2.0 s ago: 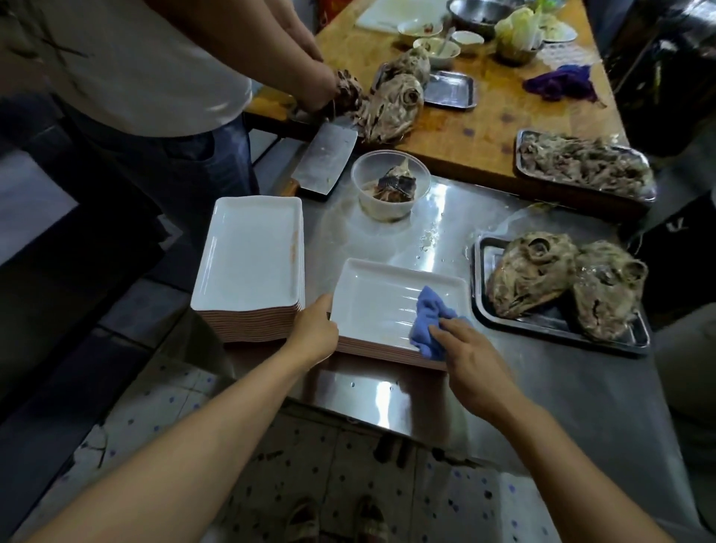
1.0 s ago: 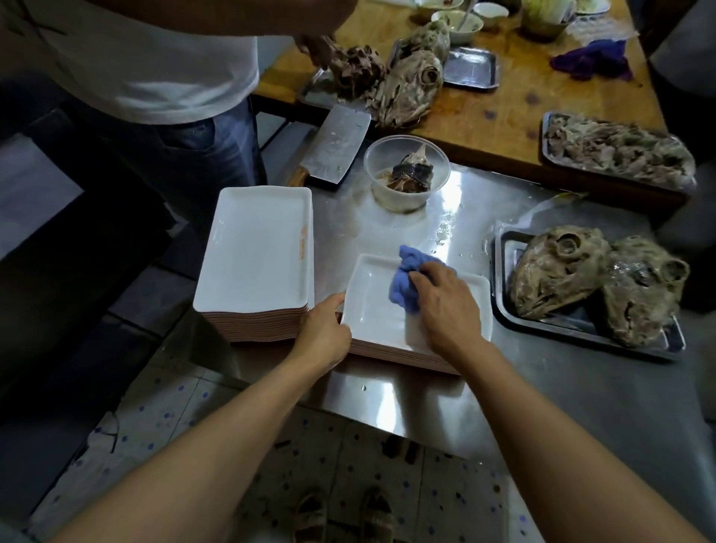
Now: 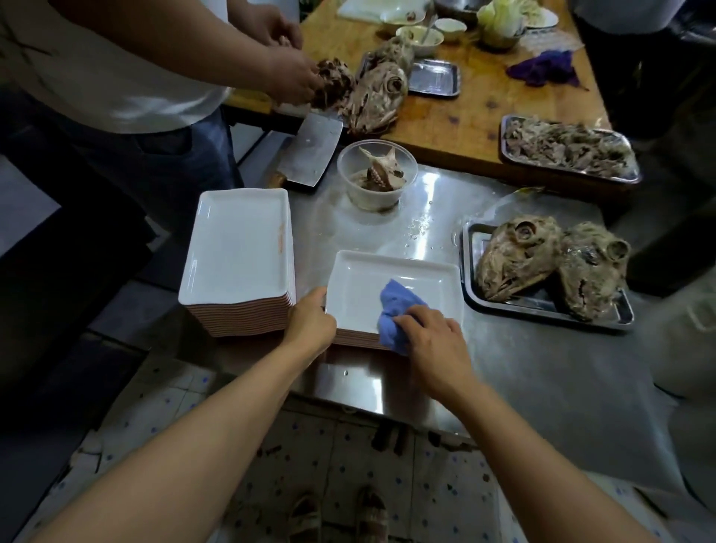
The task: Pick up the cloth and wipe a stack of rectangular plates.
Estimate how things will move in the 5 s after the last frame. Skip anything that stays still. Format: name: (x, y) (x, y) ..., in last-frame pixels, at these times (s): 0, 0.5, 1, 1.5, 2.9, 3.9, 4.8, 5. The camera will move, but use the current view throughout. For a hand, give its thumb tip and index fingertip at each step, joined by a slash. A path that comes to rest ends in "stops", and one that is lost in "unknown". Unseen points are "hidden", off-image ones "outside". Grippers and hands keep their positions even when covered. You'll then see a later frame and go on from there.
blue cloth: (397, 312) (457, 317) (484, 310) (504, 290) (406, 177) (486, 241) (462, 199) (465, 220)
red and white rectangular plate: (394, 296) (394, 296) (389, 297) (405, 277) (354, 247) (389, 232) (376, 226) (376, 229)
left hand: (320, 317)/(335, 289) (338, 308)/(339, 273) (386, 327)/(408, 298) (408, 288)/(421, 274) (308, 215)/(313, 201) (380, 182)/(379, 134) (329, 198)/(331, 184) (333, 208)/(331, 200)
right hand: (409, 341)/(392, 313) (485, 330)/(473, 322) (493, 321)/(500, 309) (515, 304)/(501, 274) (393, 190)/(415, 131) (457, 272)/(449, 212) (452, 226)/(461, 167) (460, 262)/(465, 203)

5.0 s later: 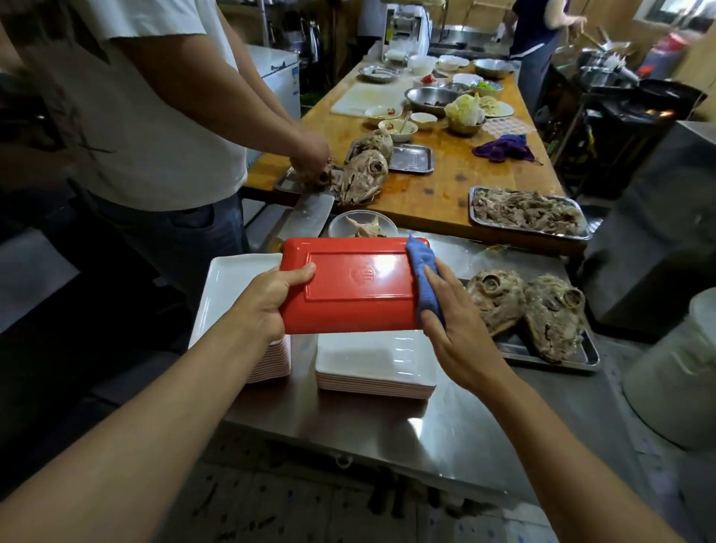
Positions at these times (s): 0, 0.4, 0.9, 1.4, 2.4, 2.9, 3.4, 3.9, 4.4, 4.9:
blue cloth: (423, 275) (379, 294) (314, 276) (373, 279) (340, 297) (348, 301) (384, 317) (397, 356) (355, 357) (338, 323)
red and white rectangular plate: (356, 284) (359, 290) (336, 301) (297, 303) (242, 311) (243, 300) stops
left hand: (319, 269)/(318, 263) (320, 271)/(318, 269) (288, 286)/(292, 273) (246, 291)/(248, 276) (227, 362)/(236, 352) (251, 358)/(241, 333) (308, 331)/(302, 305) (318, 357)/(314, 349) (315, 361)/(330, 342) (316, 362)/(322, 344)
right hand: (422, 309)/(422, 263) (366, 337)/(371, 295) (307, 302)/(309, 254) (368, 285)/(370, 290) (341, 298)/(344, 304) (348, 303)/(352, 308) (389, 318)/(391, 319) (399, 367)/(402, 337) (358, 381)/(343, 365) (339, 335)/(337, 328)

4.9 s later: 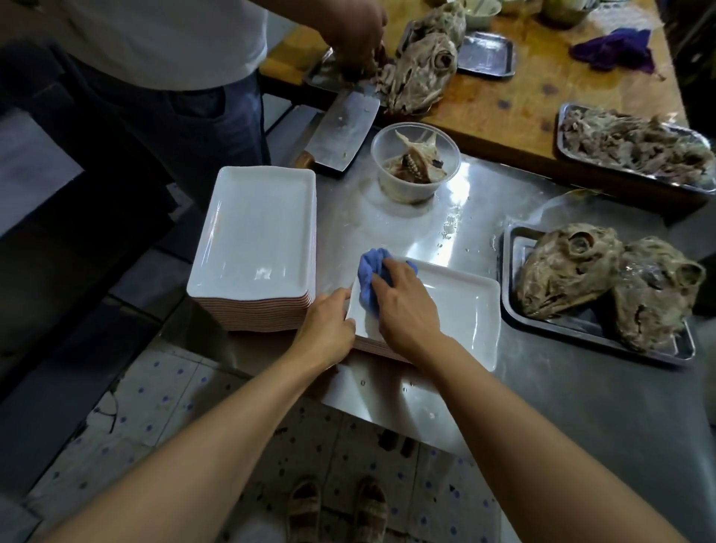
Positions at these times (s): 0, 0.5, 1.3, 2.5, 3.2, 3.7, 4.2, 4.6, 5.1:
blue cloth: (377, 274) (467, 296) (420, 329) (520, 330) (501, 246) (358, 209) (380, 253) (369, 305) (397, 307)
red and white rectangular plate: (425, 310) (425, 310) (425, 310) (425, 308) (408, 302) (337, 321) (309, 299) (308, 267) (331, 289)
left hand: (345, 319)/(354, 297) (342, 318)/(352, 296) (340, 318)/(354, 299) (427, 338)/(443, 328) (403, 257)/(421, 252) (321, 263)/(334, 256) (263, 251)/(268, 252) (244, 230)/(244, 231) (266, 274)/(272, 276)
right hand: (377, 291)/(374, 280) (476, 317)/(474, 287) (427, 354)/(416, 337) (538, 346)/(531, 343) (497, 282)/(503, 248) (368, 240)/(363, 177) (372, 266)/(399, 217) (354, 315)/(384, 265) (379, 309)/(398, 267)

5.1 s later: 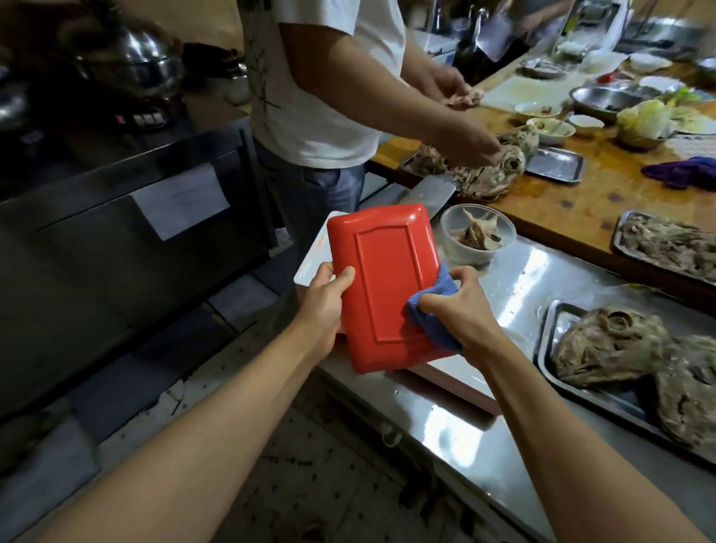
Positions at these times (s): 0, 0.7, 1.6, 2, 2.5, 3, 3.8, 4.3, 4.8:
blue cloth: (433, 307) (413, 306) (428, 293) (399, 294) (297, 285) (340, 255) (375, 270) (405, 273) (429, 287)
red and white rectangular plate: (390, 287) (362, 319) (365, 279) (370, 270) (341, 269) (298, 279) (282, 265) (317, 255) (338, 252)
left hand: (352, 267)/(356, 268) (341, 290)/(329, 271) (322, 265)/(311, 261) (328, 255)/(323, 257) (290, 263)/(308, 258) (251, 274)/(265, 264) (227, 263)/(242, 250) (305, 269)/(310, 258) (318, 291)/(329, 285)
right hand: (420, 305)/(439, 280) (400, 319)/(400, 278) (420, 304)/(429, 254) (396, 317)/(399, 275) (293, 304)/(297, 250) (338, 263)/(346, 228) (369, 274)/(375, 258) (401, 272)/(405, 263) (424, 288)/(430, 277)

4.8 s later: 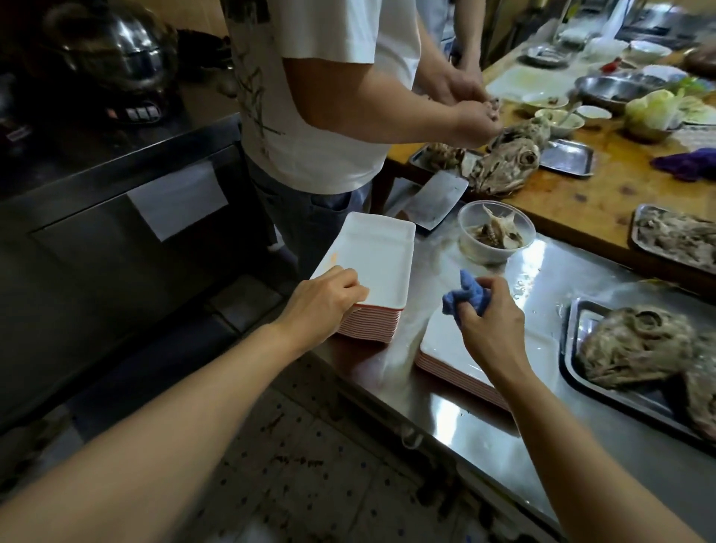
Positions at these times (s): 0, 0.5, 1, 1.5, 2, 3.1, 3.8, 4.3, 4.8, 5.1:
blue cloth: (467, 296) (470, 304) (520, 339) (518, 381) (437, 344) (537, 360) (471, 368) (532, 404) (574, 385) (570, 387)
left hand: (348, 302)/(358, 295) (366, 314)/(364, 285) (434, 322)/(440, 294) (417, 343)/(431, 325) (424, 343)/(431, 322) (421, 343)/(426, 331) (421, 346)/(429, 336) (416, 357)/(421, 342) (470, 390)/(489, 361) (469, 388)/(487, 365)
right hand: (462, 297)/(468, 285) (470, 306)/(473, 295) (527, 346)/(518, 326) (531, 390)/(524, 381) (434, 356)/(428, 344) (538, 384)/(540, 374) (476, 392)/(467, 372) (555, 422)/(537, 400) (581, 401)/(571, 380) (576, 402)/(567, 380)

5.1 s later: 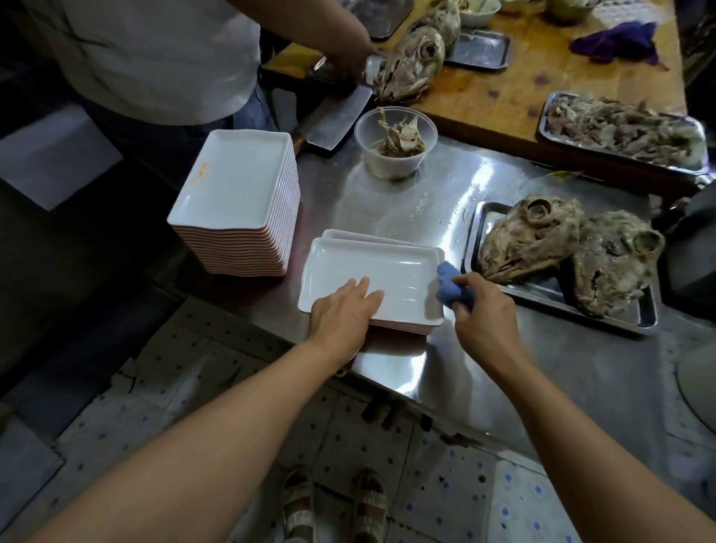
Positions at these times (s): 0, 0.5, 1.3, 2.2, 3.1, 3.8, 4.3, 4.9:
blue cloth: (452, 287) (463, 243) (262, 191) (342, 241) (374, 212) (340, 150) (375, 142) (389, 191)
red and white rectangular plate: (373, 281) (382, 246) (230, 292) (268, 249) (345, 252) (336, 251) (342, 232) (319, 191)
left hand: (359, 306)/(378, 280) (360, 252)/(362, 237) (225, 268)/(226, 254) (224, 262)/(226, 259) (338, 246)/(312, 175) (343, 220)/(297, 213) (331, 207)/(307, 211) (301, 167)/(296, 198)
right hand: (458, 300)/(450, 281) (473, 265)/(465, 247) (271, 217)/(269, 192) (330, 256)/(336, 233) (376, 239)/(366, 201) (347, 185)/(337, 149) (375, 168)/(373, 134) (380, 205)/(385, 172)

